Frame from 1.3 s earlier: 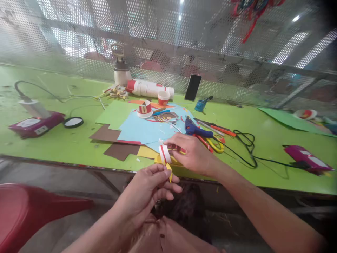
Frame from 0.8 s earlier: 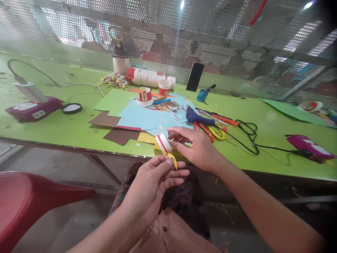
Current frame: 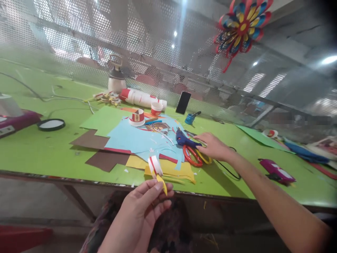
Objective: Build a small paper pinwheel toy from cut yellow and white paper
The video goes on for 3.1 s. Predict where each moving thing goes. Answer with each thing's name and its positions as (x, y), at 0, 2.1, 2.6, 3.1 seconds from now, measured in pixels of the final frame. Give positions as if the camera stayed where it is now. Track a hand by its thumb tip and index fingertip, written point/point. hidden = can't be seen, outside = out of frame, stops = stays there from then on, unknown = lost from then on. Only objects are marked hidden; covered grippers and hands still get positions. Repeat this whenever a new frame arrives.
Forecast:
blue hot glue gun: (184, 140) (186, 139) (206, 142) (203, 133)
right hand: (198, 146)/(193, 139) (195, 147)/(193, 144) (213, 148)/(212, 146) (208, 141)/(209, 137)

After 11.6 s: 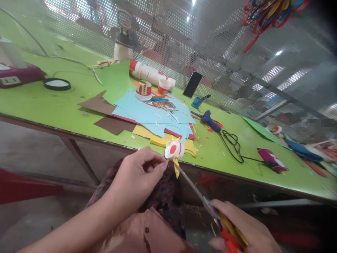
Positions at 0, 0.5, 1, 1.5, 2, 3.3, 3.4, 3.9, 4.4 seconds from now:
white and red paper cup toy with yellow strips: (174, 151) (175, 150) (173, 147) (172, 152) (173, 157) (175, 158) stops
large scissors with red and yellow handles: hidden (220, 215) (223, 214) (218, 220) (217, 219) (218, 218) (218, 218) (220, 221) (221, 223)
left hand: (164, 160)/(164, 164) (167, 165)/(187, 160) (169, 161)/(177, 160) (169, 167)/(182, 158) (173, 163)/(178, 156) (174, 163)/(181, 156) (174, 163)/(181, 157) (174, 163)/(182, 157) (173, 166)/(182, 161)

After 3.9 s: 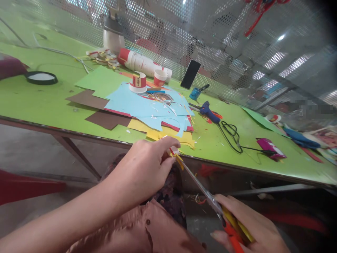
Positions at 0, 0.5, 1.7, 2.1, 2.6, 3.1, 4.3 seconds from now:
white and red paper cup toy with yellow strips: (174, 152) (173, 150) (175, 151) (172, 142) (164, 131) (164, 117) (167, 113)
large scissors with red and yellow handles: (219, 210) (220, 211) (221, 214) (224, 211) (224, 170) (193, 123) (210, 114)
left hand: (171, 156)/(179, 149) (170, 159)/(180, 154) (170, 155)/(182, 148) (169, 146)/(179, 144) (162, 136)/(174, 132) (159, 109)/(170, 109) (166, 106)/(174, 109)
right hand: (215, 227)/(216, 200) (218, 228)/(217, 201) (218, 228)/(207, 206) (225, 233)/(209, 206) (218, 181)/(215, 164) (196, 125)/(194, 119) (175, 104)/(170, 108)

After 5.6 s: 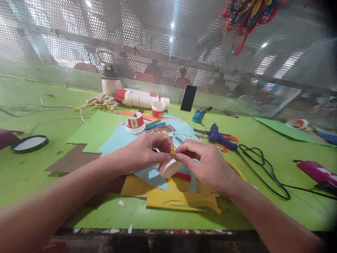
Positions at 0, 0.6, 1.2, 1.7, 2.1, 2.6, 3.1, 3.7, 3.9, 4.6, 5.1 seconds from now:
white and red paper cup toy with yellow strips: (170, 166) (169, 168) (168, 167) (167, 162) (169, 158) (173, 153) (177, 160) (169, 143) (174, 155) (177, 165) (177, 166)
left hand: (174, 160)/(172, 156) (172, 160)/(170, 162) (170, 159)/(167, 160) (168, 153)/(166, 153) (170, 152)/(169, 152) (166, 129)/(170, 136) (177, 154)/(182, 136) (174, 145)/(175, 137) (180, 159)/(177, 147) (184, 168)/(182, 152) (185, 167)/(180, 153)
right hand: (177, 155)/(176, 161) (178, 157)/(177, 162) (181, 156)/(179, 162) (189, 183)/(184, 181) (176, 160)/(169, 153) (180, 159)/(173, 153) (184, 158)/(169, 147) (188, 139)/(182, 136) (193, 135)/(186, 133) (182, 147)/(186, 152) (182, 149)/(186, 153)

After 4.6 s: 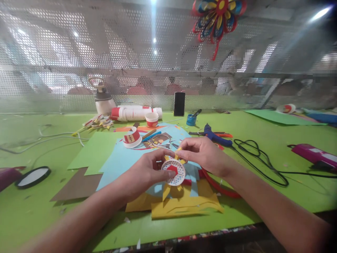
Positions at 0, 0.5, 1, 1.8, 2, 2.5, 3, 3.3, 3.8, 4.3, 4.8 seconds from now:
white and red paper cup toy with yellow strips: (173, 172) (174, 174) (173, 171) (162, 155) (156, 148) (161, 151) stops
left hand: (180, 175)/(177, 159) (181, 174)/(175, 160) (178, 168)/(175, 157) (167, 152)/(164, 143) (161, 145)/(158, 137) (164, 147)/(162, 139) (165, 147)/(164, 140) (165, 148)/(165, 144) (167, 149)/(167, 139) (165, 148)/(159, 134) (163, 148)/(159, 136)
right hand: (175, 154)/(180, 159) (176, 156)/(181, 160) (176, 149)/(180, 158) (178, 142)/(180, 155) (172, 151)/(174, 161) (157, 167)/(169, 180) (159, 168)/(169, 180) (159, 170)/(170, 180) stops

